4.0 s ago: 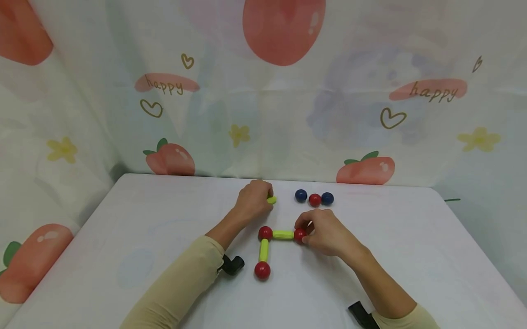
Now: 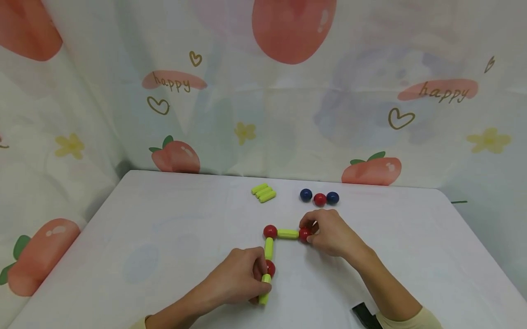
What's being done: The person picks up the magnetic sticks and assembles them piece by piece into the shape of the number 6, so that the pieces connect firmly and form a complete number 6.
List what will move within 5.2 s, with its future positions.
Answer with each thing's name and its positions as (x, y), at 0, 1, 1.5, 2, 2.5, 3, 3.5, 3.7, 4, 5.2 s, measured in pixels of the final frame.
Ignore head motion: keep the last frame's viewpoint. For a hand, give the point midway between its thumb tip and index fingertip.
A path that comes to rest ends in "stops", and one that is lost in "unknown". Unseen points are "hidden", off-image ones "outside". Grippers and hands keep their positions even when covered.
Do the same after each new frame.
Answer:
left hand: (278, 281) (278, 285) (278, 286) (277, 285) (272, 242) (285, 232) stops
right hand: (312, 235) (312, 235) (312, 234) (312, 233) (312, 233) (312, 233) (313, 229) (313, 229) (323, 217) (325, 201)

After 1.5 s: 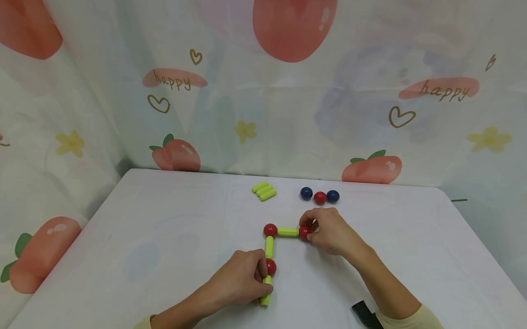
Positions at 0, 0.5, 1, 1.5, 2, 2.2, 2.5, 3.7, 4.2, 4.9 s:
red magnetic ball: (320, 197) (320, 197) (320, 197) (320, 197) (320, 197) (320, 197) (320, 197) (317, 202) (319, 205) (305, 232)
left hand: (279, 283) (277, 282) (273, 240) (285, 231) stops
right hand: (312, 233) (312, 231) (312, 232) (313, 231) (313, 228) (313, 228) (323, 216) (325, 200) (326, 204) (313, 232)

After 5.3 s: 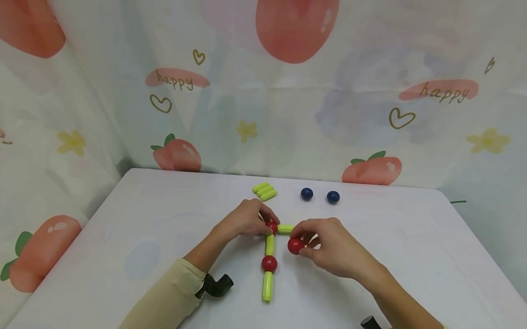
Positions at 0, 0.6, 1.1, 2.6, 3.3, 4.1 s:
red magnetic ball: (296, 245) (278, 280) (268, 310) (265, 312) (262, 312) (261, 311)
right hand: (304, 245) (284, 281) (274, 310) (270, 317) (268, 317) (266, 318)

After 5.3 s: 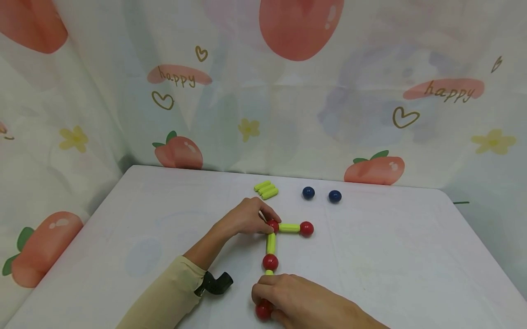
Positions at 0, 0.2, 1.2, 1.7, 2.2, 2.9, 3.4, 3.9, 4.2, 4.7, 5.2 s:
yellow-green magnetic stick: (270, 194) (270, 194) (270, 194) (270, 194) (270, 194) (273, 193) (274, 195) (281, 207) (283, 219) (287, 233) (293, 250)
left hand: (286, 227) (286, 227) (286, 227) (287, 227) (280, 206) (282, 194) (282, 195) (289, 207) (291, 219) (299, 231) (305, 250)
right hand: (271, 315) (272, 315) (314, 226) stops

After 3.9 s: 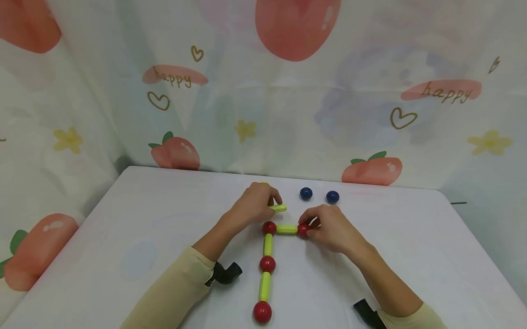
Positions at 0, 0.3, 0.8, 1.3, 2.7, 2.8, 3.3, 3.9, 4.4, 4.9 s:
yellow-green magnetic stick: (278, 208) (280, 220) (284, 234) (290, 252) (292, 269) stops
left hand: (286, 208) (288, 220) (296, 232) (302, 252) (306, 270) (305, 270) (304, 270) (303, 268) (303, 267) (288, 228)

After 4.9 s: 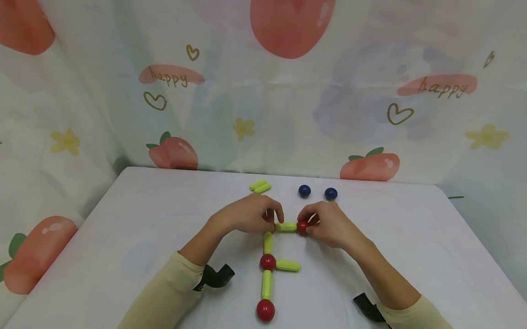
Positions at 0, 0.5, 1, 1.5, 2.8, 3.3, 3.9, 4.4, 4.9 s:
yellow-green magnetic stick: (263, 188) (263, 188) (264, 187) (266, 189) (269, 209) (271, 226) (278, 249) (288, 268) (294, 288)
left hand: (287, 226) (273, 191) (275, 187) (276, 188) (282, 209) (285, 227) (293, 251) (302, 270) (307, 288)

